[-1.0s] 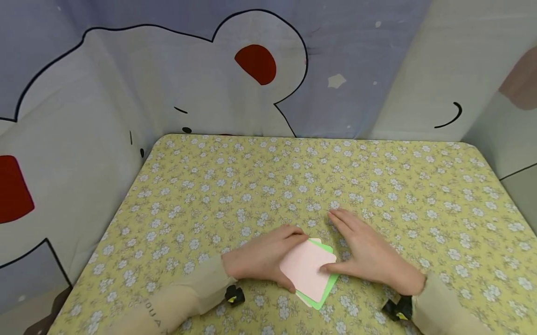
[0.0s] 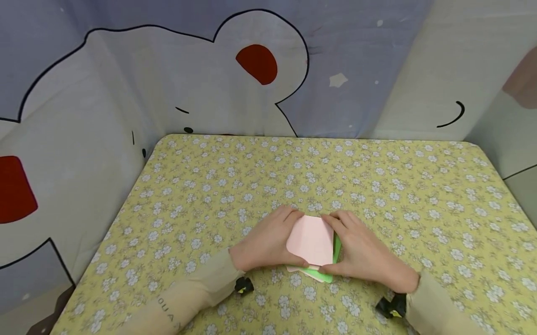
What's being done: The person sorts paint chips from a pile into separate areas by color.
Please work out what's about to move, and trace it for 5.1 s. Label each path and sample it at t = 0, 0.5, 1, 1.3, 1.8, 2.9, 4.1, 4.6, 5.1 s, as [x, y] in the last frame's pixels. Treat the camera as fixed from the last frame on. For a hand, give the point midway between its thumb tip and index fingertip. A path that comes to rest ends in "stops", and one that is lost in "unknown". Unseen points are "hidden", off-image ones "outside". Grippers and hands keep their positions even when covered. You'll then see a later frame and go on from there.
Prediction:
pink paint chip: [311, 240] [317, 208] [327, 178] stops
left hand: [303, 237] [308, 206] [318, 179] [322, 174] [322, 175] [312, 176] [299, 213] [296, 232] [296, 240]
right hand: [317, 240] [325, 209] [334, 179] [335, 173] [333, 174] [336, 178] [326, 211] [319, 225] [316, 238]

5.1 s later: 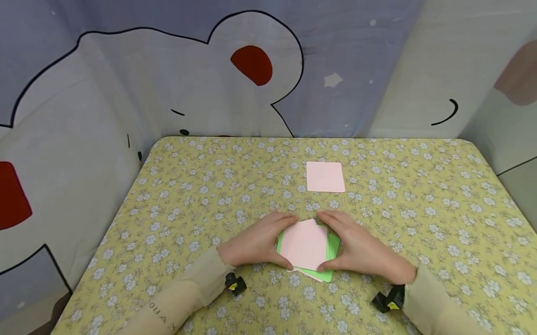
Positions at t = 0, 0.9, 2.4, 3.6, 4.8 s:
pink paint chip: [304, 245] [304, 244] [311, 230] [325, 193] [326, 173]
left hand: [294, 240] [295, 241] [298, 228] [310, 192] [313, 173]
right hand: [314, 238] [311, 244] [320, 231] [331, 193] [329, 172]

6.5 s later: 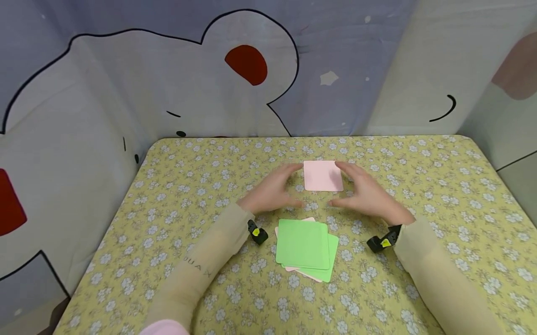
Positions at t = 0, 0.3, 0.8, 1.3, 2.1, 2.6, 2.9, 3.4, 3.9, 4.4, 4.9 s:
green paint chip: [300, 243] [300, 243] [300, 243] [300, 243] [300, 243] [300, 243] [300, 243] [300, 243] [299, 239] [296, 234] [293, 227]
left hand: [301, 184] [301, 196] [296, 208] [294, 219] [289, 234] [289, 237] [290, 238] [289, 239] [289, 238] [287, 232] [283, 226]
right hand: [328, 182] [326, 188] [322, 201] [319, 214] [311, 233] [309, 239] [309, 239] [308, 241] [307, 237] [306, 232] [305, 226]

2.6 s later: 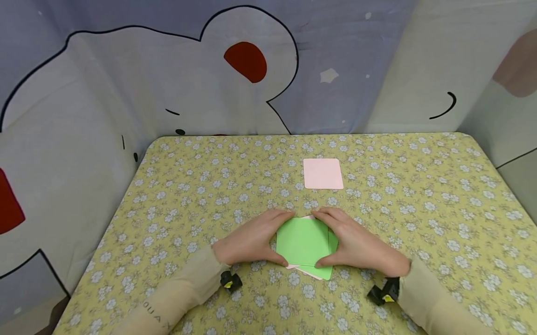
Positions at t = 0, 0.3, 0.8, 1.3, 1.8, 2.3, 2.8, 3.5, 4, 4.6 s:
green paint chip: [300, 241] [300, 241] [300, 241] [299, 237] [297, 232] [294, 225] [289, 215] [282, 194] [276, 178] [271, 175]
left hand: [289, 236] [290, 237] [289, 237] [289, 236] [287, 231] [283, 224] [278, 214] [273, 194] [267, 178] [264, 173]
right hand: [309, 237] [309, 237] [308, 239] [307, 235] [306, 230] [305, 224] [300, 214] [293, 194] [284, 178] [278, 173]

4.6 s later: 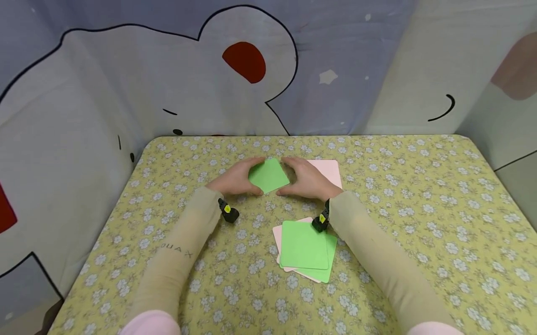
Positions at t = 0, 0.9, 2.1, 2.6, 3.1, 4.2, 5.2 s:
left hand: [262, 174] [263, 170] [267, 181] [283, 202] [292, 228] [293, 243] [293, 243]
right hand: [276, 174] [278, 176] [305, 196] [310, 210] [311, 225] [311, 241] [310, 243]

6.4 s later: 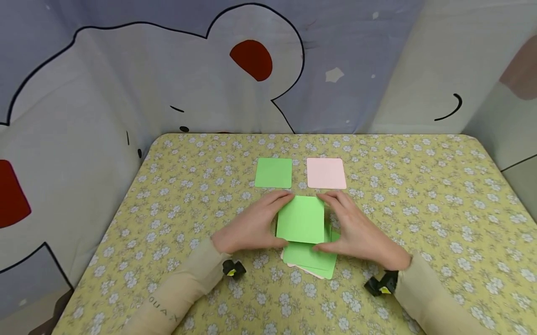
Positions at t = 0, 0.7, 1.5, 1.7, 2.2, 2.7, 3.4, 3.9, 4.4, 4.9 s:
green paint chip: [300, 219] [290, 194] [275, 169] [274, 166] [274, 170] stops
left hand: [288, 217] [277, 193] [264, 168] [264, 165] [264, 171] [265, 171] [267, 174] [278, 187] [287, 202] [293, 215]
right hand: [313, 219] [302, 194] [287, 169] [285, 167] [283, 171] [282, 172] [287, 171] [300, 176] [310, 187] [316, 201]

